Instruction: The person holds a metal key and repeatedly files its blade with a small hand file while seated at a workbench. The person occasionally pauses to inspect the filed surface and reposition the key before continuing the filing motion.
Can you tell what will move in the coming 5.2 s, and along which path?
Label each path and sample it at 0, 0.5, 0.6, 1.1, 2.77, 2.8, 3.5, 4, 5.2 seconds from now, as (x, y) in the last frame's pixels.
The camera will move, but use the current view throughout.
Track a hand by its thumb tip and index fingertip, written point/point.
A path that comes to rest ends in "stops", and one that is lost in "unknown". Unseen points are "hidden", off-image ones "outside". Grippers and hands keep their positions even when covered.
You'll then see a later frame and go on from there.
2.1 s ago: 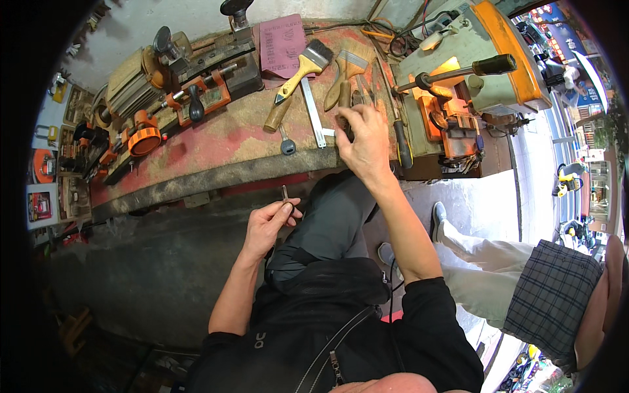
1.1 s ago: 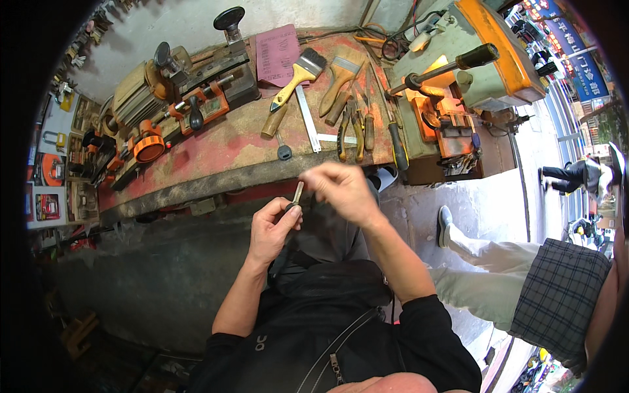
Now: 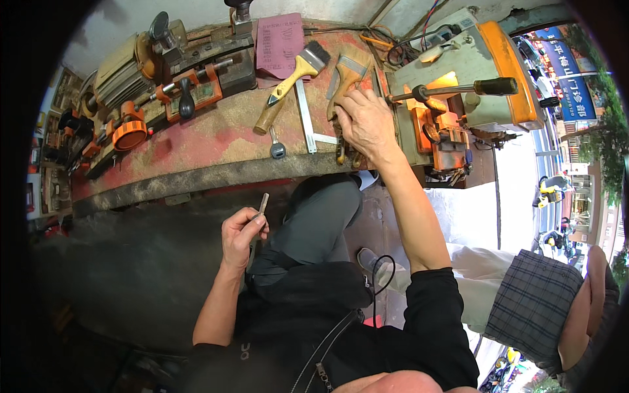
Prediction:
metal key with black head: (261, 208) (256, 209) (256, 208) (258, 212) (256, 210) (257, 209) (257, 209) (295, 193) (284, 211)
thin flat metal file: hidden (335, 73) (334, 70) hidden hidden hidden (336, 65) (349, 107) (293, 187)
left hand: (260, 216)/(264, 225) (255, 217)/(259, 225) (255, 216)/(258, 225) (257, 221)/(260, 230) (255, 218)/(257, 226) (255, 218)/(258, 226) (257, 218)/(261, 225) (295, 205)/(299, 203) (283, 223)/(283, 231)
right hand: (340, 111)/(341, 104) (332, 89)/(342, 89) (329, 85)/(339, 88) (326, 83)/(335, 82) (313, 80)/(316, 77) (313, 81)/(315, 77) (325, 81)/(336, 81) (349, 118)/(344, 127) (301, 219)/(299, 218)

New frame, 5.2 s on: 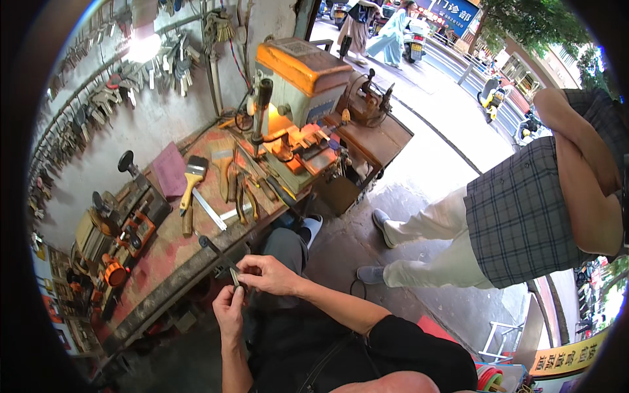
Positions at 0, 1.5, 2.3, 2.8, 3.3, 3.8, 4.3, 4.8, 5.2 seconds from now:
metal key with black head: (235, 279) (226, 279) (225, 252) stops
thin flat metal file: (223, 257) (240, 195) (245, 214) (241, 212) (238, 217) (236, 220) (236, 199) (234, 205) (239, 193)
left hand: (239, 288)/(244, 294) (220, 285)/(238, 289) (224, 258)/(236, 263) (220, 258)/(232, 260) (219, 258)/(231, 259) (220, 257)/(232, 258) (228, 260)/(235, 262) (224, 260)/(225, 258) (229, 263)/(224, 260)
right hand: (241, 276)/(242, 277) (247, 212)/(246, 212) (234, 232)/(235, 228) (227, 241)/(228, 239) (228, 235)/(229, 233) (227, 235)/(229, 232) (226, 231)/(228, 229) stops

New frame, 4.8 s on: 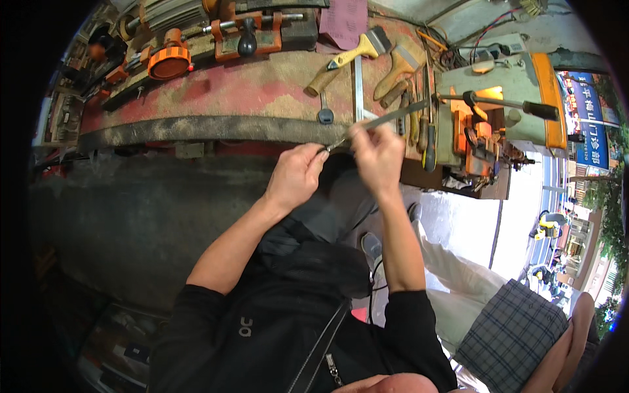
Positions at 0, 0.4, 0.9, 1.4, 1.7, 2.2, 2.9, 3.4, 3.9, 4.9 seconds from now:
thin flat metal file: (390, 117) (405, 114) (378, 121) (382, 129) (390, 128) (377, 134) (378, 122) (377, 120) (378, 125) (372, 115)
left hand: (324, 153)/(324, 150) (324, 159)/(322, 152) (329, 162)/(324, 152) (329, 149)/(335, 162) stops
right hand: (355, 127)/(357, 127) (359, 127)/(360, 126) (347, 138)/(350, 136) (344, 145)/(347, 141) (351, 139)/(353, 136) (350, 136)/(351, 135) (348, 135)/(350, 134) (354, 132)/(355, 131) (344, 145)/(347, 141) (343, 141)/(345, 139)

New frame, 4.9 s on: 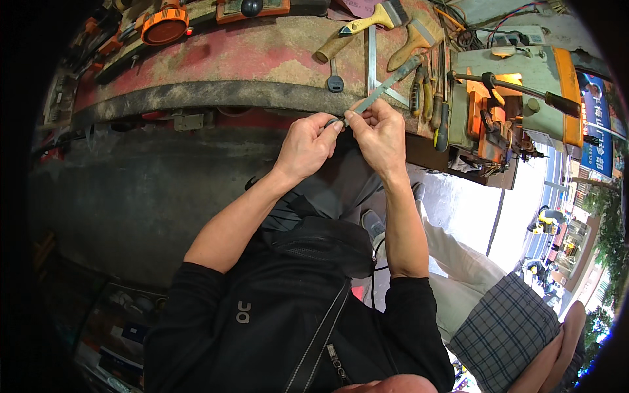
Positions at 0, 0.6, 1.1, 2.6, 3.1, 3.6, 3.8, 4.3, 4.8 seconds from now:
thin flat metal file: (384, 86) (401, 126) (402, 138) (391, 149) (359, 158) (403, 141) (400, 142) (363, 172) (389, 147)
right hand: (353, 112)/(355, 110) (379, 114)/(379, 112) (371, 119)/(373, 111) (366, 120)/(369, 114) (345, 135)/(349, 130) (373, 119)/(375, 112) (369, 119)/(372, 113) (351, 132)/(355, 128) (366, 121)/(369, 113)

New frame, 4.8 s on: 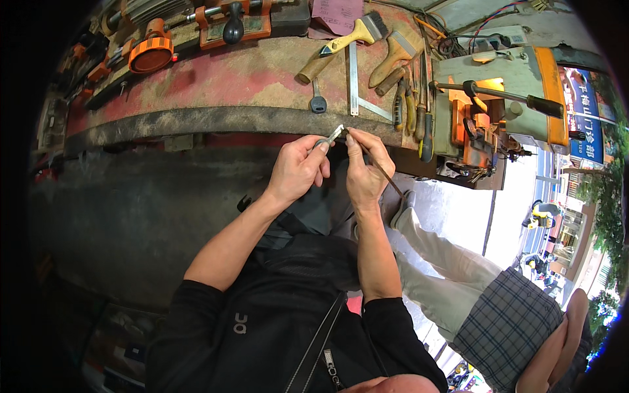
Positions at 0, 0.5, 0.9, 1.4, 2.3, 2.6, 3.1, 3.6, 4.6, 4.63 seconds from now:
thin flat metal file: (374, 162) (348, 176) (367, 170) (376, 161) (362, 159) (350, 179) (369, 161) (364, 162) (381, 158) (384, 156)
right hand: (350, 138)/(353, 131) (335, 151)/(339, 147) (340, 147)/(341, 138) (342, 137)/(344, 130) (342, 137)/(345, 132) (329, 148)/(333, 144) (344, 137)/(348, 132) (343, 137)/(346, 133) (344, 146)/(346, 141) (347, 146)/(349, 141)

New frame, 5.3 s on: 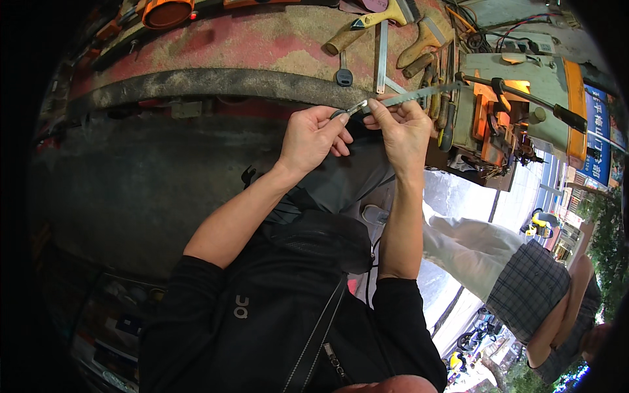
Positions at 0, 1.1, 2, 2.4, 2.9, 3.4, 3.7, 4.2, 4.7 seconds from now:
metal key with black head: (350, 111) (349, 110) (283, 55) stops
metal key with black head: (343, 72) (343, 72) (343, 72) (375, 116) (352, 116) (344, 116) (353, 111) stops
thin flat metal file: (413, 95) (418, 101) (418, 119) (451, 125) (400, 85) (391, 83) (407, 72) (423, 133) (415, 135)
left hand: (345, 116)/(350, 122) (344, 115)/(348, 127) (341, 81)/(321, 74) (367, 130)/(359, 133) (349, 120)/(350, 129) stops
right hand: (374, 101)/(377, 98) (372, 102)/(374, 101) (383, 114)/(384, 113) (412, 115)/(413, 112) (365, 95)/(369, 95) (359, 100)/(364, 101) (376, 83)/(382, 91) (387, 111)/(387, 107) (378, 113)/(380, 105)

